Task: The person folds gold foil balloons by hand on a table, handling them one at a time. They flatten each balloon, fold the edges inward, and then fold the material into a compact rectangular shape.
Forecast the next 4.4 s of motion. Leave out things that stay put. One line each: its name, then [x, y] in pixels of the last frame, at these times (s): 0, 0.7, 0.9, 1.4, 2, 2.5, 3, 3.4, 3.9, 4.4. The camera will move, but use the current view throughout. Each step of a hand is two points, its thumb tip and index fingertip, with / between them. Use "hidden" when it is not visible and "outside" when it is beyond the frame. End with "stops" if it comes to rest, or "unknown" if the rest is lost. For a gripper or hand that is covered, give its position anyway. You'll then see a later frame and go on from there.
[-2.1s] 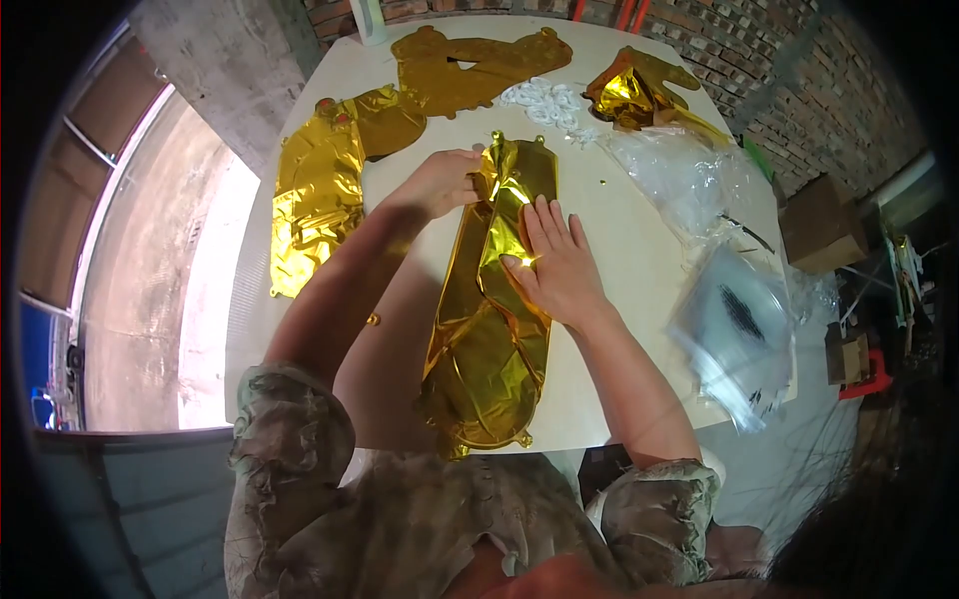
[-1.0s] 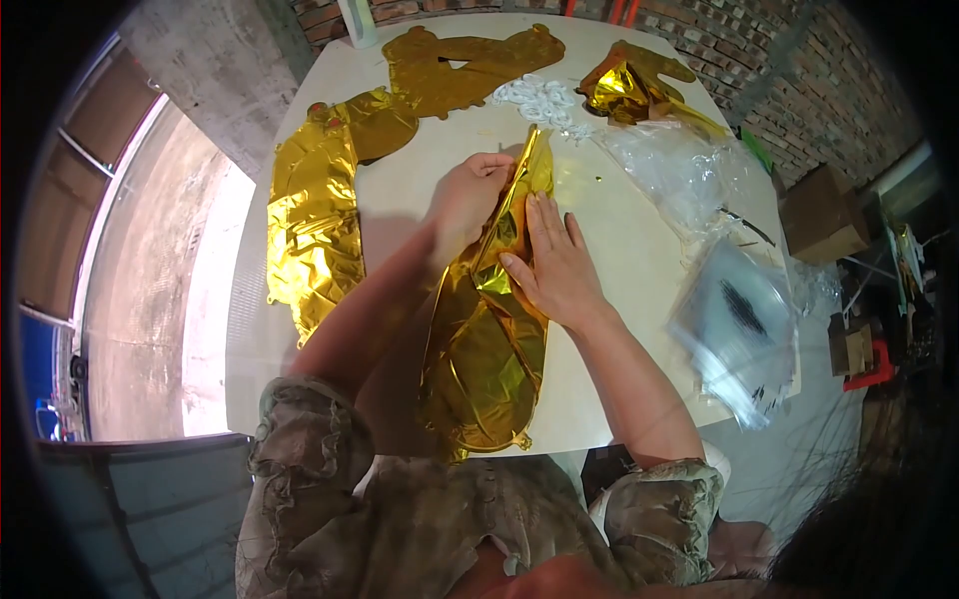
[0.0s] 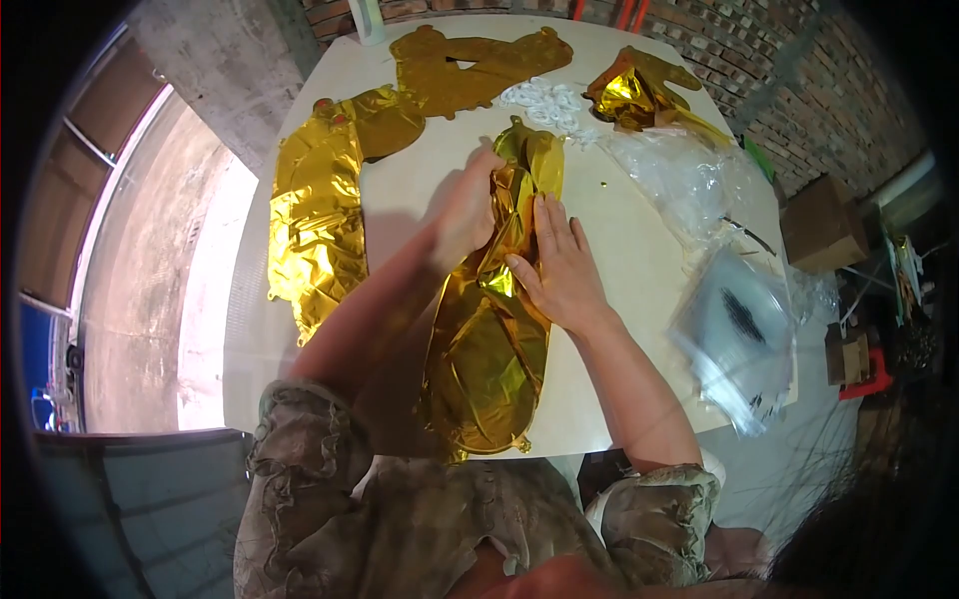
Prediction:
left hand: [504, 156]/[531, 159] [496, 173]/[511, 178] [515, 174]/[529, 177] [517, 171]/[518, 163] [512, 168]/[517, 173] [508, 162]/[512, 178] [500, 194]/[498, 150] [495, 227]/[507, 194] [493, 242]/[501, 207] [493, 244]/[502, 207]

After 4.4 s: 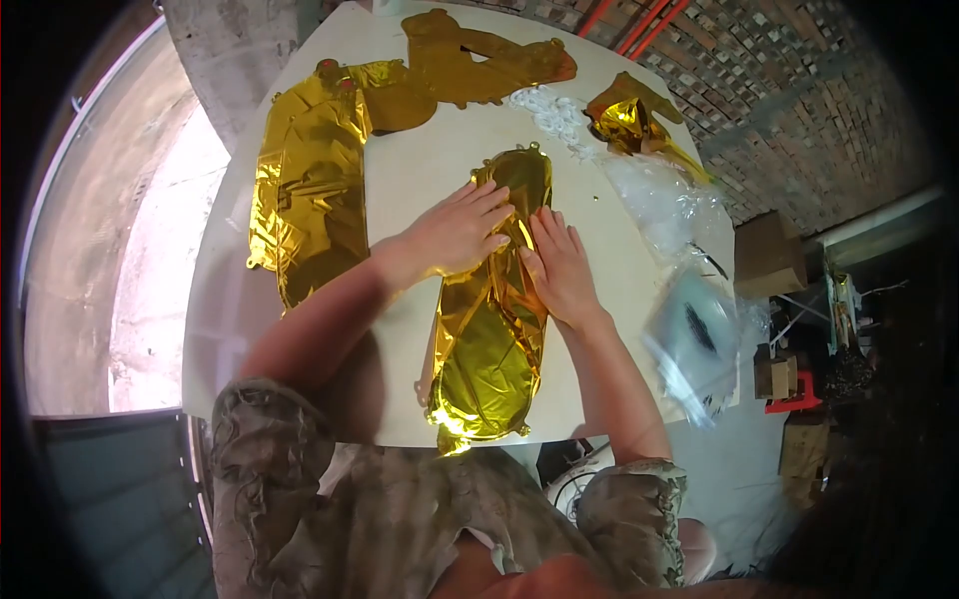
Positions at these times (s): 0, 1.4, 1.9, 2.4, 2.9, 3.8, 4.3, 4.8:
gold foil balloon: [313, 183] [313, 183] [313, 183] [313, 183] [313, 183] [318, 188] [316, 205] [316, 205]
left hand: [498, 238]/[509, 205] [494, 232]/[510, 202] [498, 238]/[507, 207] [498, 240]/[510, 206] [484, 228]/[491, 201] [363, 182]/[361, 171] [351, 285]/[360, 230] [382, 389]/[406, 342]
right hand: [527, 250]/[539, 215] [550, 358]/[554, 301] [531, 416]/[525, 363] [522, 265]/[536, 215] [506, 273]/[528, 214] unknown

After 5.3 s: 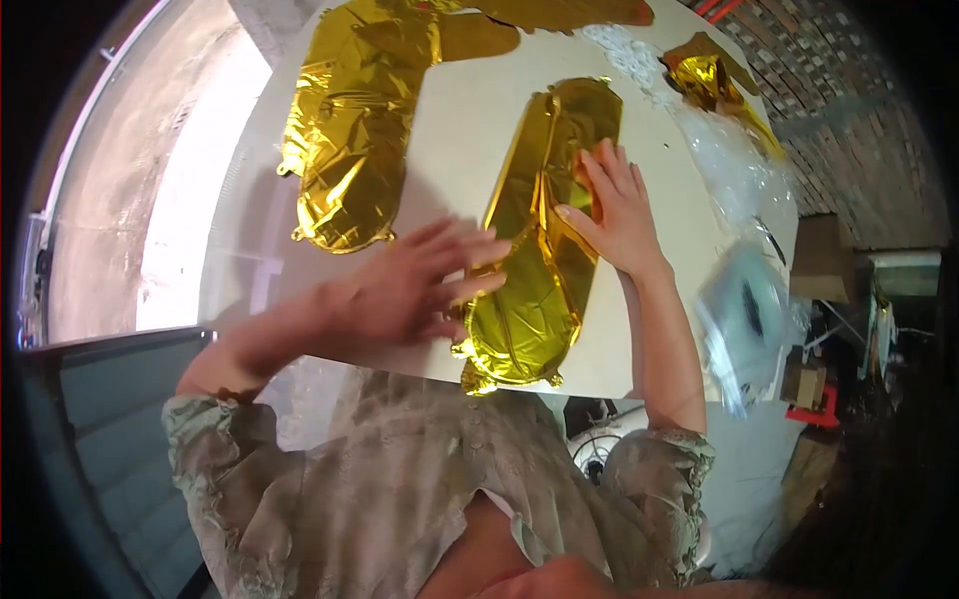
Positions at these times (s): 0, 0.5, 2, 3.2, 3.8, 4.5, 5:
left hand: [465, 332]/[507, 268] [554, 224]/[574, 175] [553, 225]/[570, 182] [550, 217]/[567, 173] [539, 199]/[563, 173] [533, 157]/[572, 139] [464, 225]/[509, 203]
right hand: [569, 205]/[591, 147] [565, 206]/[599, 144] [458, 385]/[446, 322] [607, 265]/[594, 215] [582, 275]/[542, 230] [578, 280]/[541, 235] [580, 273]/[544, 227]

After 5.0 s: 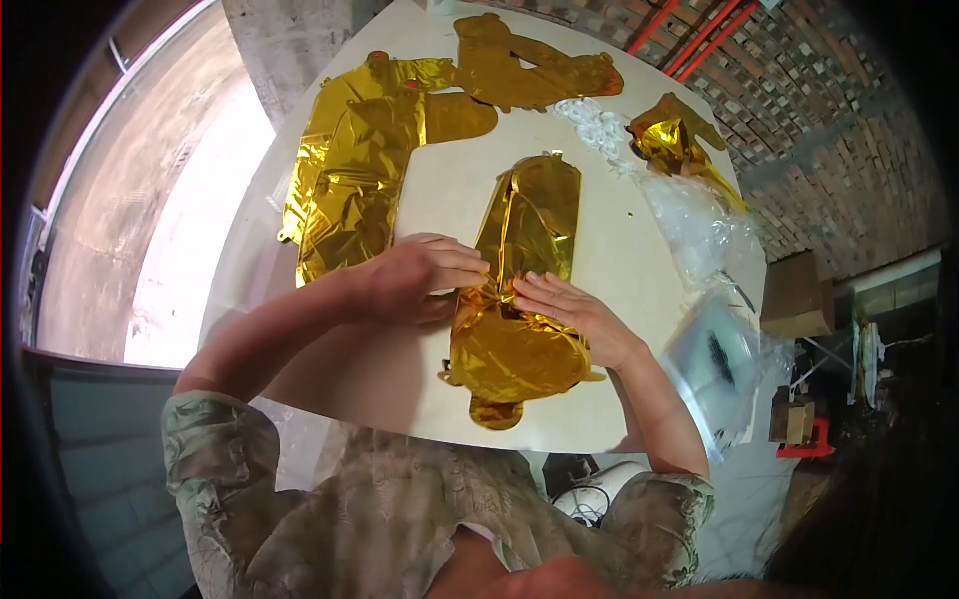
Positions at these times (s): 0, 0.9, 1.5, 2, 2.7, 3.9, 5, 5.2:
gold foil balloon: [512, 291] [511, 295] [538, 227] [537, 223] [522, 218] [513, 216] stops
left hand: [442, 298]/[481, 279] [454, 293]/[496, 283] [483, 274]/[477, 272] [488, 250]/[462, 256] [479, 238]/[451, 253] [469, 247]/[462, 222] [483, 327]/[494, 263] [499, 308]/[515, 244]
right hand: [547, 339]/[512, 300] [550, 342]/[522, 301] [563, 270]/[551, 274] [568, 258]/[565, 247] [554, 271]/[589, 239] [549, 276]/[569, 245] [546, 235]/[548, 236] [543, 238]/[548, 235]

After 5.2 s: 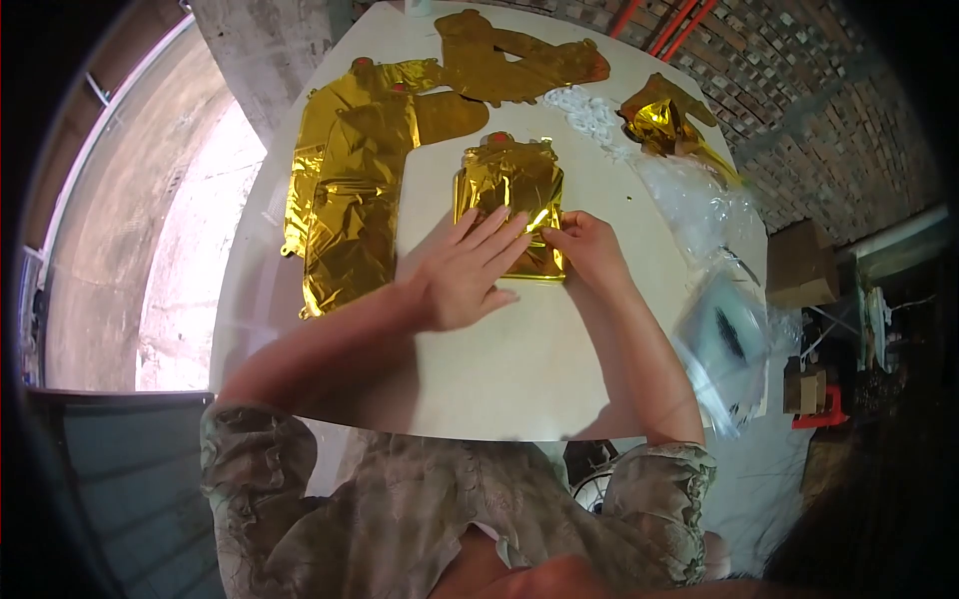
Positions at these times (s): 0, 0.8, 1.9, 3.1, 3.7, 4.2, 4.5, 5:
gold foil balloon: [511, 208] [514, 214] [518, 209] [502, 193] [498, 189] [502, 191] stops
left hand: [509, 303]/[519, 238] [532, 220]/[536, 166] [513, 228]/[515, 191] [481, 299]/[491, 242] [490, 277]/[497, 220] [493, 249]/[493, 195] [493, 249]/[491, 194] [491, 241]/[487, 187]
right hand: [545, 229]/[549, 226] [541, 205]/[533, 186] [558, 243]/[560, 203] [531, 256]/[529, 218] [522, 266]/[517, 225] [533, 235]/[530, 199] [549, 184]/[555, 181] [523, 197]/[531, 193]

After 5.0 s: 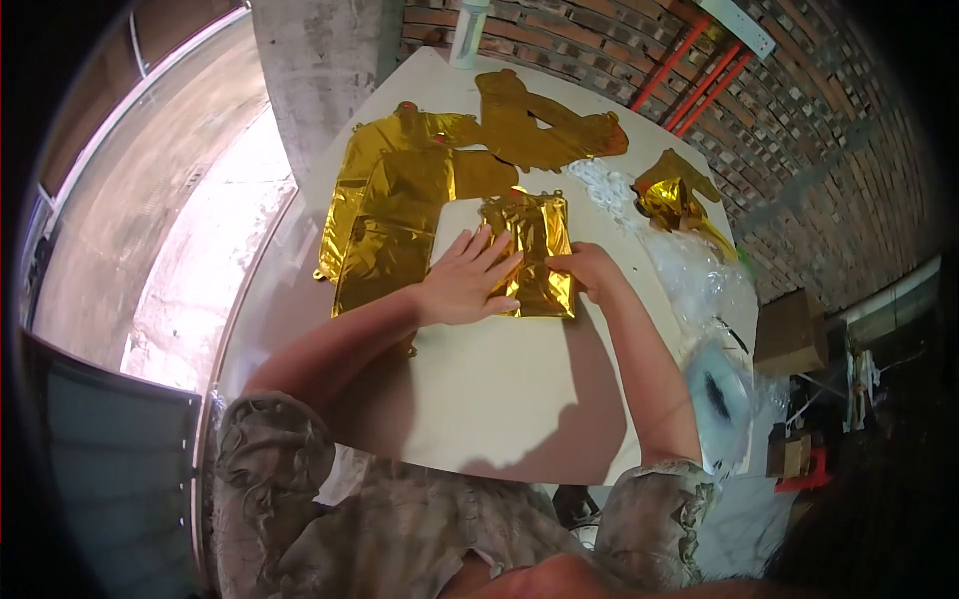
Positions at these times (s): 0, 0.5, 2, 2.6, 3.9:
gold foil balloon: [529, 255] [563, 284] [558, 343] stops
left hand: [513, 297]/[513, 247] [500, 266]/[506, 273] [525, 427]/[540, 369] [545, 411]/[572, 358] [552, 411]/[567, 355]
right hand: [543, 260]/[550, 257] [588, 304]/[583, 283] [580, 355]/[596, 317] [583, 407]/[592, 365] [613, 355]/[613, 348]

